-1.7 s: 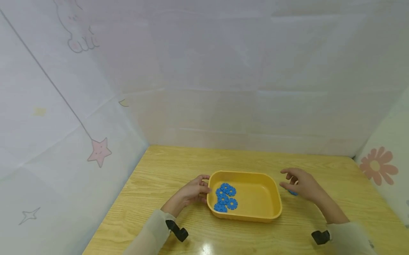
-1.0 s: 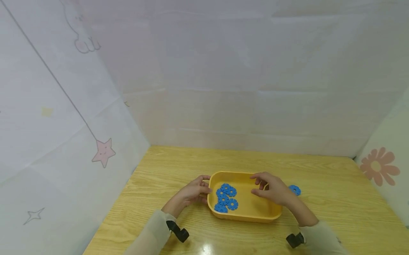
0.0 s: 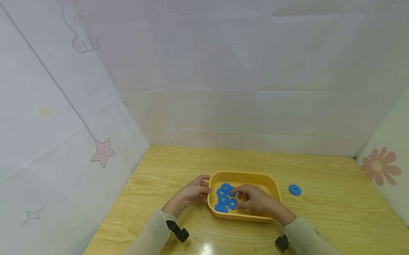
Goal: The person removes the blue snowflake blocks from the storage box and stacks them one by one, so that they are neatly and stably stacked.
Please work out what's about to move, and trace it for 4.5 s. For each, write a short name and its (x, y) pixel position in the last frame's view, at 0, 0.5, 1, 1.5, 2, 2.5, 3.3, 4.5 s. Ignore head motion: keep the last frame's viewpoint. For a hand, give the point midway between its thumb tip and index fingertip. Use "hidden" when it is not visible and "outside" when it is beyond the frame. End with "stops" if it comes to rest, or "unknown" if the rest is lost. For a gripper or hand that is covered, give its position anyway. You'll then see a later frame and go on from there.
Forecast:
blue snowflake block: (232, 204) (232, 204) (233, 205) (236, 204) (244, 191) (264, 187) (288, 183) (298, 188)
right hand: (229, 201) (226, 205) (227, 206) (229, 205) (238, 193) (258, 188) (282, 184) (293, 190)

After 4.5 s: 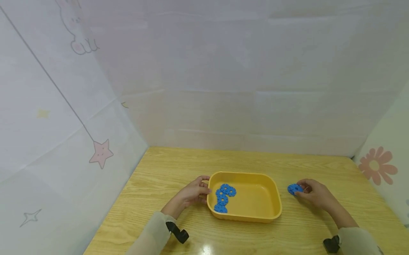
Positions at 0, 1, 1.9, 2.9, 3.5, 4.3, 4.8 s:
right hand: (291, 190) (288, 190) (291, 181) (250, 176) (236, 179) (228, 189) (225, 193)

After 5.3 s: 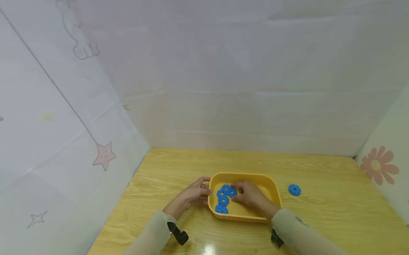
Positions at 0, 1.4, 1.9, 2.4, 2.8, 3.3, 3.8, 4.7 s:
blue snowflake block: (232, 192) (238, 192) (241, 190) (246, 188) (259, 185) (278, 180) (291, 178) (297, 186)
right hand: (225, 194) (231, 195) (235, 192) (241, 191) (253, 187) (273, 182) (286, 179) (290, 187)

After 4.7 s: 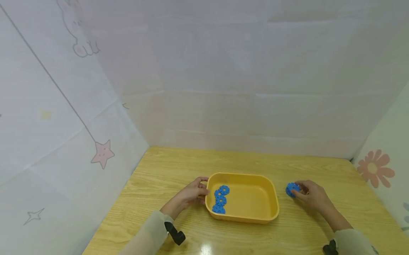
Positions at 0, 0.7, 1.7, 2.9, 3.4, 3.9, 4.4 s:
right hand: (288, 188) (288, 192) (287, 192) (283, 182) (262, 177) (244, 179) (231, 183)

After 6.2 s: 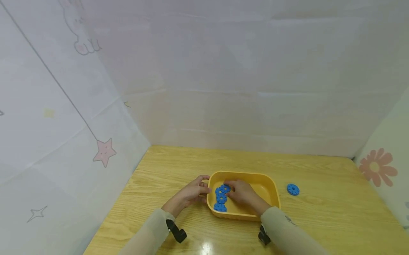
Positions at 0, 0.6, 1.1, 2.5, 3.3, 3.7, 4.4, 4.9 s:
blue snowflake block: (226, 188) (227, 189) (228, 186) (269, 180) (295, 183) (298, 186) (297, 190) (297, 189)
right hand: (219, 189) (221, 191) (222, 189) (263, 182) (288, 184) (293, 187) (291, 191) (290, 191)

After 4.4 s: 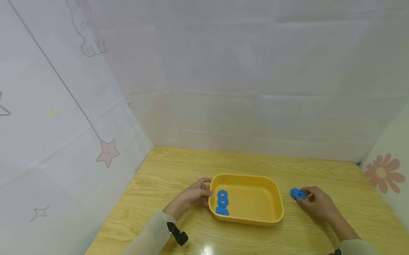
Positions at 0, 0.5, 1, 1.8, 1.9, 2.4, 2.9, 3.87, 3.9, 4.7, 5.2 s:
right hand: (294, 196) (293, 196) (292, 195) (284, 184) (279, 182) (254, 181) (236, 184) (220, 195) (220, 196) (217, 201) (217, 202)

